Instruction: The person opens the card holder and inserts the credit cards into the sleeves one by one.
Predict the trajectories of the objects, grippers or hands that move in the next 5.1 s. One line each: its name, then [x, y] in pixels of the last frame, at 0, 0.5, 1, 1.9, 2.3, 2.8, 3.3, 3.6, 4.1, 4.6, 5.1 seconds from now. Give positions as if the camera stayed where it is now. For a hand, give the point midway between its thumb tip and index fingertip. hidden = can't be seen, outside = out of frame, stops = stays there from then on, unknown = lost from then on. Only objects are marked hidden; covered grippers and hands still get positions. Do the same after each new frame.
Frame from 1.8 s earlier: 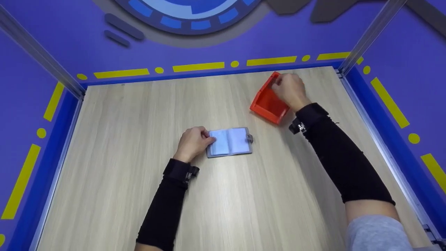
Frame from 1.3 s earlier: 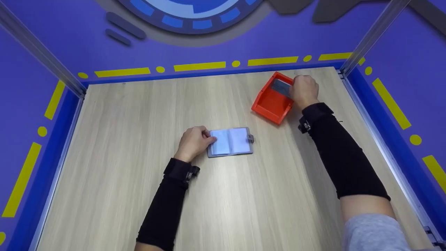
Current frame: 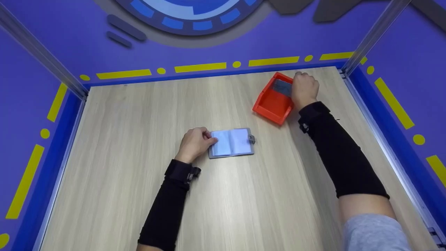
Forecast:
teal credit card: [282, 88] [283, 86] [284, 85] [280, 78] [260, 89] [243, 116] [238, 132] [239, 135] [236, 137] [233, 139] [230, 140]
right hand: [300, 84] [300, 84] [299, 85] [292, 85] [273, 96] [256, 120] [250, 135] [250, 138] [248, 141] [246, 145] [244, 145]

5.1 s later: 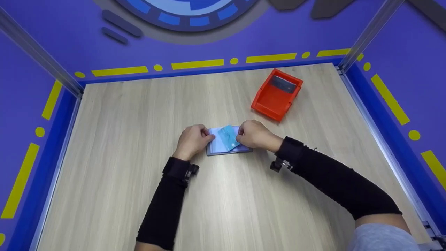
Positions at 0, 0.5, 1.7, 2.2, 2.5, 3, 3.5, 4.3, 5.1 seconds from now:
teal credit card: [229, 137] [229, 137] [222, 139] [220, 140] stops
right hand: [242, 142] [243, 143] [235, 147] [232, 147] [231, 146] [233, 138] [244, 131] [244, 132] [242, 130]

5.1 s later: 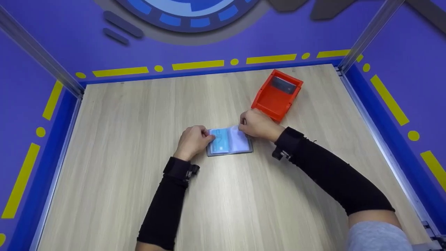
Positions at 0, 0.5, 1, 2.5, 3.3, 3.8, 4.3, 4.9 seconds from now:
right hand: [242, 130] [236, 127] [225, 128] [246, 115] [285, 89] [292, 86] [292, 83] [293, 82]

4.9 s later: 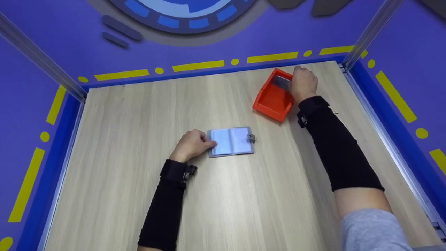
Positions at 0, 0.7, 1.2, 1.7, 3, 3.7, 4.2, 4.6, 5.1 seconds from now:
teal credit card: [281, 82] [281, 83] [284, 81] [285, 80] [260, 85] [240, 125] [239, 135] stops
right hand: [295, 80] [297, 78] [298, 79] [296, 79] [272, 93] [252, 129] [251, 138] stops

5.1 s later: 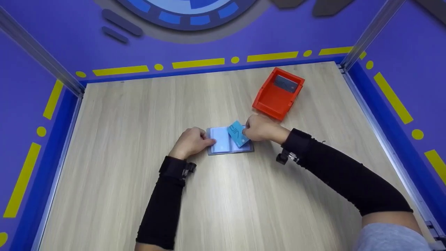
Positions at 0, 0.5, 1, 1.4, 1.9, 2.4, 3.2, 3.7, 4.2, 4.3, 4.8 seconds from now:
teal credit card: [238, 133] [234, 135] [228, 136] [229, 136] [228, 136] [226, 136] [221, 137] [218, 138] [218, 138] [218, 138] [222, 138]
right hand: [248, 135] [245, 139] [243, 142] [244, 140] [245, 139] [245, 139] [237, 143] [234, 143] [232, 142] [233, 141] [246, 132]

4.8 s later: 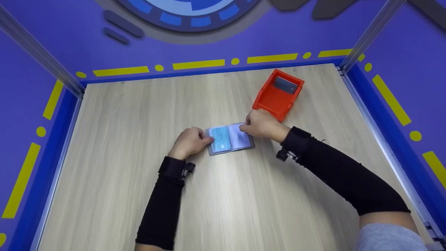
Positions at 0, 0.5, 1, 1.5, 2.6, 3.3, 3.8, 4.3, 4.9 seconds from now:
grey card holder: [230, 138] [230, 138] [232, 137] [241, 135] [224, 138] [222, 141] [219, 137] [220, 137] [222, 137]
right hand: [246, 133] [252, 136] [262, 132] [265, 124] [229, 126] [218, 133] [221, 142] [225, 142] [233, 133]

